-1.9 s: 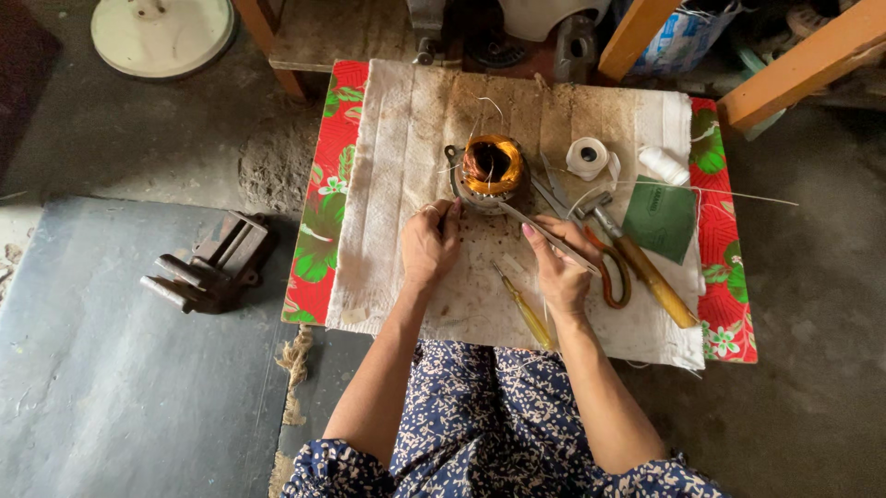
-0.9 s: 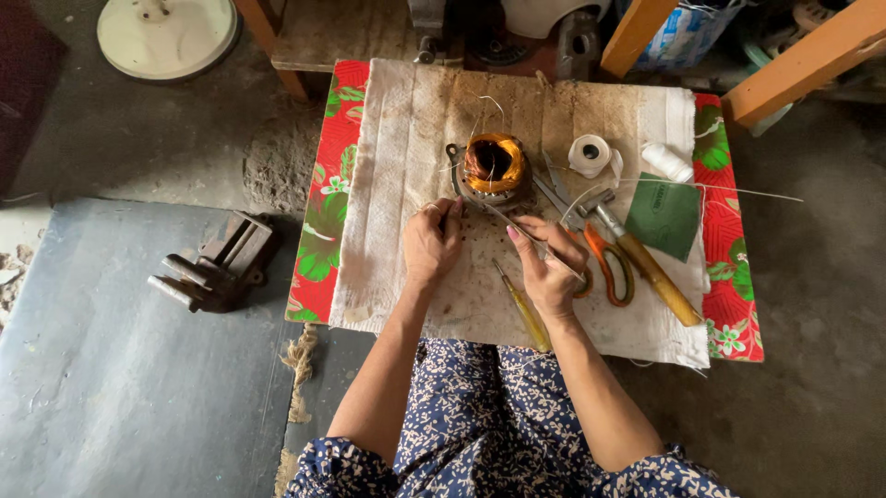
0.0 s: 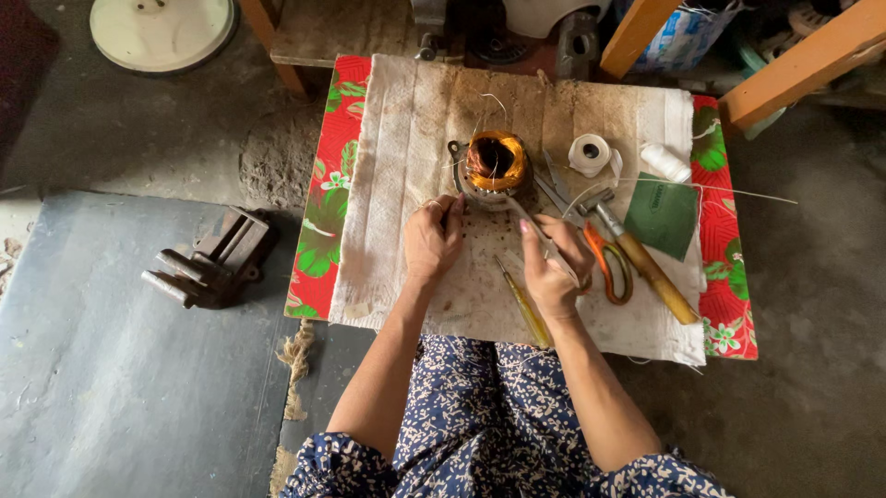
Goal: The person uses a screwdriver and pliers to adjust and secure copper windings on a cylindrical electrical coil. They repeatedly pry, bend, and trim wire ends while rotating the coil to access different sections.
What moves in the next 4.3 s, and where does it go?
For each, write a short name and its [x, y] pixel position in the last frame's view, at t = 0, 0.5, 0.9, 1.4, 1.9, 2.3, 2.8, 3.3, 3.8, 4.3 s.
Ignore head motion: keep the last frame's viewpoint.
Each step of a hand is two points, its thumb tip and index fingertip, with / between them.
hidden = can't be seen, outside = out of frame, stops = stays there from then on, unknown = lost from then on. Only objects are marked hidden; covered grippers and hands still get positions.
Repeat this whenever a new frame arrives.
flat metal utility knife: [543, 239] [558, 236] [530, 233] [559, 232] [573, 236] [581, 225] [580, 227] [580, 226] [578, 228] [586, 227]
right hand: [529, 220]/[534, 225] [542, 214]/[545, 223] [513, 224]/[522, 227] [539, 219]/[545, 220] [554, 220]/[561, 220] [557, 214]/[564, 213] [555, 216]/[563, 218] [559, 215]/[565, 219] [556, 218]/[564, 219] [563, 213]/[571, 217]

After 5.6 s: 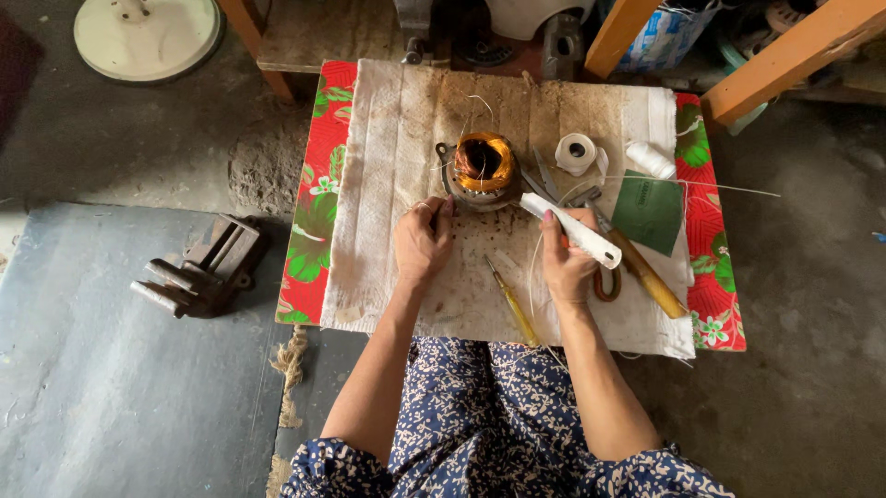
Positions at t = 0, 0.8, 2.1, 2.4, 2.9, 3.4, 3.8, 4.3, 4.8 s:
flat metal utility knife: [570, 230] [565, 226] [516, 245] [531, 244] [523, 248] [521, 250] [534, 244] [530, 243] [511, 265]
right hand: [549, 214]/[557, 219] [542, 214]/[548, 218] [504, 227]/[508, 214] [516, 222]/[521, 213] [510, 225]/[518, 215] [505, 226]/[508, 222] [524, 220]/[529, 209] [520, 222]/[525, 214] [491, 246]/[491, 230]

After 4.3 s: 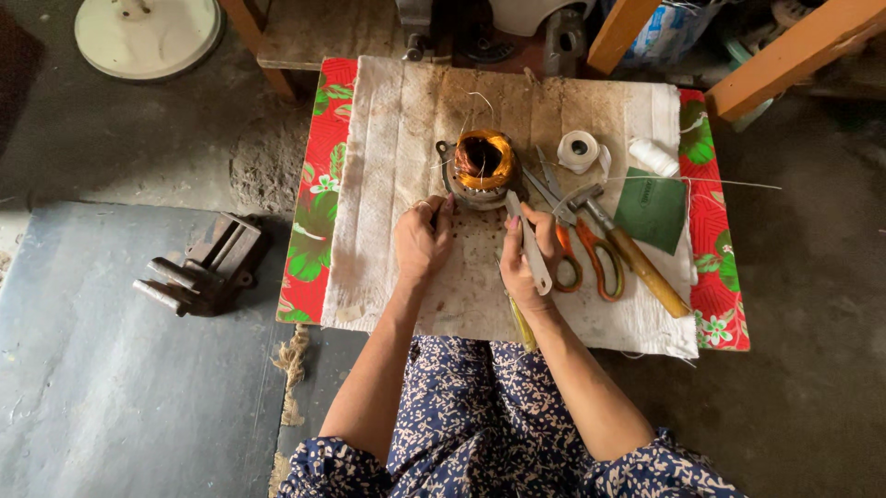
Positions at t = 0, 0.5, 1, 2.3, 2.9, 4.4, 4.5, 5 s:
flat metal utility knife: [529, 242] [509, 265] [485, 241] [466, 250] [473, 252] [481, 252] [488, 253] [474, 246]
right hand: [519, 221]/[523, 213] [489, 245]/[489, 229] [483, 223]/[481, 210] [471, 269]/[448, 213] [476, 236]/[458, 213] [482, 235]/[463, 214] [494, 240]/[474, 216] [469, 238]/[455, 210]

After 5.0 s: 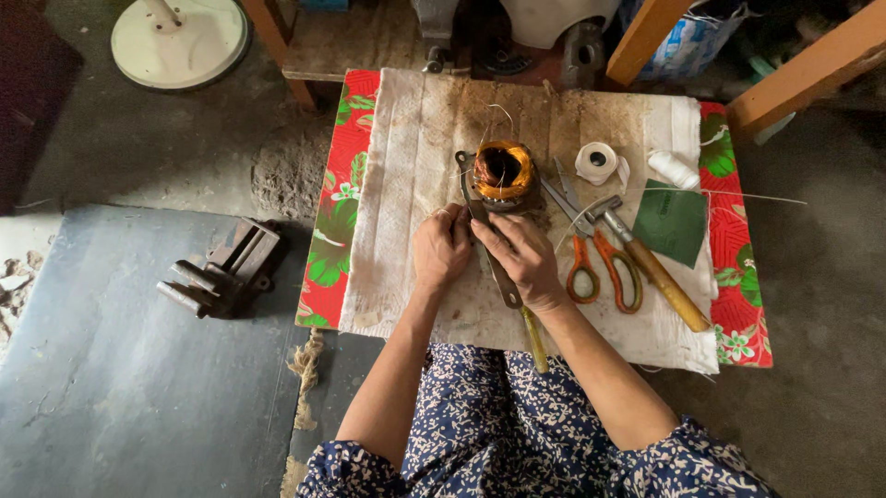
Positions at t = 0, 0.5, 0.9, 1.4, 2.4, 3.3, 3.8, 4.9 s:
flat metal utility knife: [494, 256] [494, 257] [497, 257] [516, 266] [497, 260] [485, 250] [498, 261] [543, 266]
right hand: [489, 248]/[476, 220] [492, 246]/[475, 220] [495, 245]/[479, 220] [516, 260]/[501, 231] [497, 247]/[479, 221] [481, 242]/[471, 216] [500, 249]/[489, 222] [532, 242]/[526, 226]

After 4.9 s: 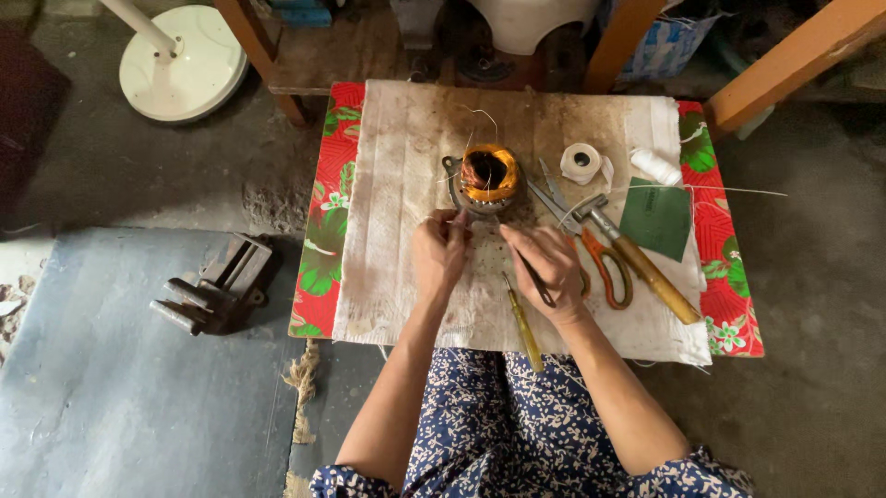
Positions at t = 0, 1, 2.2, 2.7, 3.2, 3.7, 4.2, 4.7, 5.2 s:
flat metal utility knife: [526, 266] [594, 255] [574, 209] [555, 225] [556, 225] [561, 219] [563, 221] [557, 227] [599, 222]
left hand: [460, 213]/[461, 219] [437, 183]/[449, 181] [435, 179]/[441, 179] stops
right hand: [514, 242]/[507, 226] [568, 237]/[574, 230] [552, 206]/[556, 201] [536, 222]/[542, 219] [534, 222]/[537, 221] [539, 215]/[544, 215] [539, 215]/[543, 217] [534, 219]/[538, 222] [566, 236]/[577, 231]

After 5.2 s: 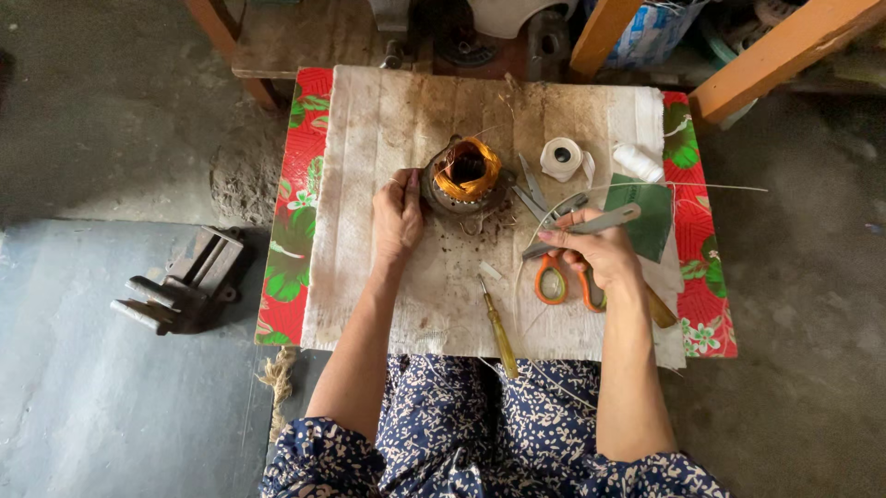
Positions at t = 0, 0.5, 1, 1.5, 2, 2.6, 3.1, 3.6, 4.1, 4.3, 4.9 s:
flat metal utility knife: [583, 230] [565, 236] [565, 236] [565, 236] [565, 236] [565, 236] [574, 237] [573, 224] [586, 190] [565, 212] [554, 230]
right hand: [549, 234]/[561, 228] [521, 243]/[538, 204] [512, 229]/[514, 221] [521, 185]/[526, 181] [502, 138]/[506, 132] [580, 224]/[584, 213] [576, 229]/[590, 231] [534, 239]/[579, 224] [545, 184]/[556, 179] [524, 186]/[538, 182] [517, 191]/[529, 194]

